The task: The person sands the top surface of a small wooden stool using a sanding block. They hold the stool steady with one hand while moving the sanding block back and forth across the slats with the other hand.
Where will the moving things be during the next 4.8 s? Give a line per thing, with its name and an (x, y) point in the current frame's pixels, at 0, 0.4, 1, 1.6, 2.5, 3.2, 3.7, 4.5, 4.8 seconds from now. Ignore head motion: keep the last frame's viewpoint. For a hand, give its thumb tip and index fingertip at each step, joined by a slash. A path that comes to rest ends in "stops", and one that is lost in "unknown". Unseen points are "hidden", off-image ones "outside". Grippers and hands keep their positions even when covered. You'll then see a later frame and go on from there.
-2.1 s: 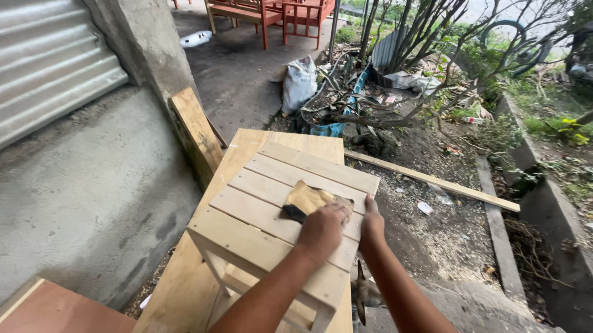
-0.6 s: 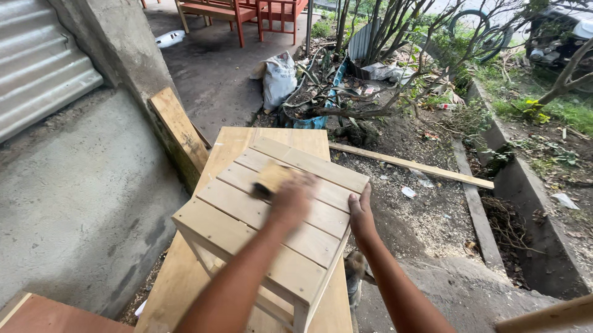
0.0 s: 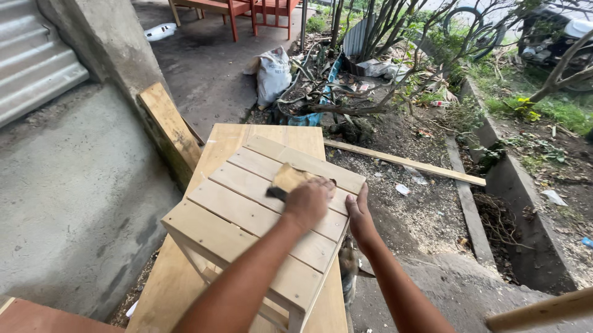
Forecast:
tan and black folded sandpaper: (296, 183) (305, 185) (320, 173) (321, 187) (332, 163) (335, 183) (320, 188) (259, 187) (273, 183)
left hand: (326, 193)/(327, 186) (337, 198)/(341, 193) (354, 194)/(360, 187) (352, 211)/(353, 209) (360, 180)/(358, 184) (355, 207)/(357, 196) (352, 206)/(354, 195) (291, 189)/(292, 190) (303, 192)/(307, 192)
right hand: (349, 195)/(365, 183) (331, 220)/(365, 185) (333, 226)/(366, 193) (336, 224)/(335, 195) (331, 226)/(353, 191) (336, 225)/(343, 197) (341, 223)/(343, 191) (332, 220)/(359, 181) (329, 219)/(355, 180)

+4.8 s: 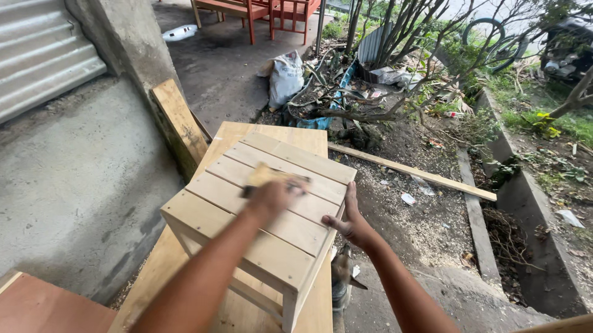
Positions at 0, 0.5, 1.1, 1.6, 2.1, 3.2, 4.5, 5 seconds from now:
tan and black folded sandpaper: (271, 180) (264, 174) (274, 170) (284, 171) (295, 175) (267, 167) (253, 179) (238, 170)
small slatted wooden stool: (263, 202) (260, 203) (262, 205) (263, 204) (263, 206) (261, 205) (275, 206) (274, 207)
left hand: (299, 191)/(303, 191) (296, 190)/(301, 186) (299, 190)/(303, 185) (314, 179)/(315, 180) (323, 177)/(325, 181) (302, 172)/(305, 172) (287, 178)/(282, 183) (263, 165)/(265, 167)
right hand: (323, 219)/(353, 182) (320, 221)/(353, 184) (322, 223)/(357, 186) (325, 222)/(361, 187) (325, 224)/(360, 187) (330, 226)/(354, 188) (290, 206)/(318, 174) (288, 206)/(318, 175)

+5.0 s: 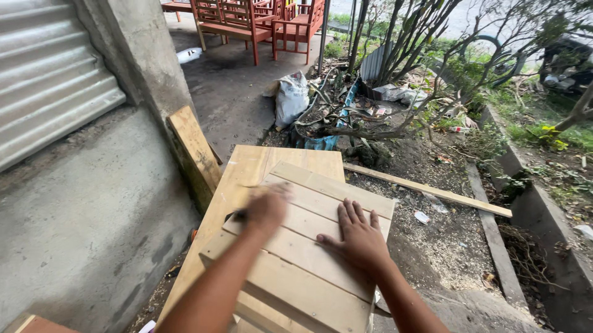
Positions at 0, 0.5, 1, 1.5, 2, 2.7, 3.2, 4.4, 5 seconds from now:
tan and black folded sandpaper: (259, 199) (240, 192) (248, 191) (249, 178) (251, 174) (323, 201) (270, 181) (310, 193) (303, 189)
left hand: (286, 193)/(286, 195) (269, 181)/(269, 186) (268, 184)/(264, 185) (284, 183)/(284, 182) (281, 182)/(282, 185) (359, 213)/(356, 215) (299, 187)/(300, 188) (338, 200)/(339, 204) (327, 209)/(328, 212)
right hand: (316, 239)/(344, 203) (313, 242)/(340, 206) (314, 242)/(341, 207) (313, 244)/(341, 210) (318, 242)/(341, 210) (361, 228)/(365, 211) (361, 237)/(391, 224) (372, 236)/(392, 216) (340, 217)/(349, 198)

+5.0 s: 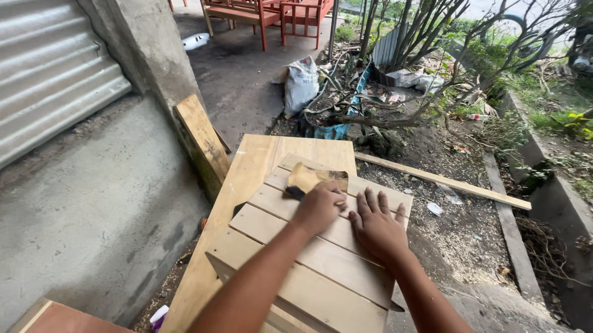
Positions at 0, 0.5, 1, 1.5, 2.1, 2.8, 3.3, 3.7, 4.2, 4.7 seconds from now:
tan and black folded sandpaper: (313, 181) (244, 180) (244, 177) (240, 172) (338, 214) (360, 220) (276, 186) (264, 169) (274, 164) (279, 163)
left hand: (337, 203)/(339, 205) (269, 185)/(271, 182) (279, 188)/(281, 186) (268, 181)/(274, 183) (377, 229)/(376, 233) (403, 240)/(401, 243) (303, 197)/(307, 201) (278, 175)/(270, 169) (285, 176)/(278, 167) (290, 185)/(286, 172)
right hand: (352, 212)/(361, 192) (351, 216)/(361, 195) (354, 213)/(362, 195) (375, 213)/(367, 197) (400, 195)/(376, 189) (418, 187)/(386, 183) (398, 193)/(384, 186) (355, 214)/(360, 193) (345, 215)/(352, 192) (345, 215)/(352, 191)

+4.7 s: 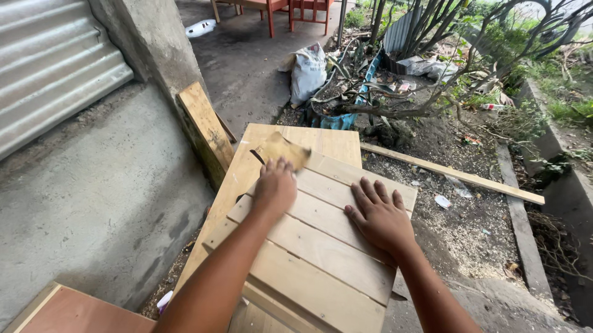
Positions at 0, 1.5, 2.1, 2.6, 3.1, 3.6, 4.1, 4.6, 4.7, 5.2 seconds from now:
tan and black folded sandpaper: (282, 154) (304, 167) (316, 156) (298, 152) (331, 169) (299, 161) (379, 201) (407, 198) (380, 213) (362, 214)
left hand: (293, 176)/(288, 163) (310, 190)/(311, 182) (331, 178)/(328, 166) (304, 176)/(302, 175) (326, 191)/(328, 191) (301, 188)/(304, 185) (363, 199)/(370, 197) (288, 167)/(280, 165) (284, 176)/(272, 168) (290, 178)/(276, 165)
right hand: (348, 208)/(356, 184) (345, 208)/(354, 184) (360, 205)/(364, 181) (368, 205)/(370, 181) (377, 201)/(389, 170) (381, 199)/(394, 169) (391, 214)/(387, 174) (405, 207)/(401, 195) (386, 237)/(374, 205) (359, 237)/(357, 212)

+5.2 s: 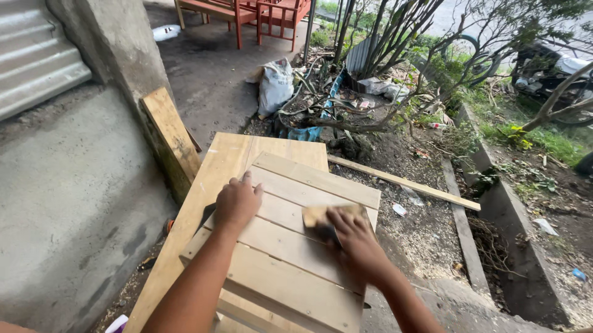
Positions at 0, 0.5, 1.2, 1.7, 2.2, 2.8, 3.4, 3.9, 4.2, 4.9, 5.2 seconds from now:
tan and black folded sandpaper: (332, 220) (339, 219) (340, 206) (294, 194) (342, 212) (258, 171) (346, 207) (364, 186) (362, 202) (366, 188) (362, 218)
small slatted wooden stool: (283, 239) (289, 243) (292, 240) (296, 241) (306, 238) (310, 235) (298, 244) (291, 238) (287, 235) (293, 234) (287, 235)
left hand: (263, 187)/(248, 174) (266, 189)/(252, 175) (258, 188)/(256, 177) (256, 190)/(252, 173) (251, 188)/(248, 175) (249, 177)/(238, 178) (252, 185)/(247, 189) (252, 185)/(245, 187) stops
right hand: (329, 243)/(327, 219) (337, 237)/(335, 213) (339, 219)/(337, 199) (295, 210)/(290, 198) (346, 225)/(336, 210) (252, 187)/(249, 180) (346, 222)/(345, 205) (359, 195)/(359, 188) (363, 214)/(359, 215) (366, 197)/(363, 197) (363, 230)/(360, 219)

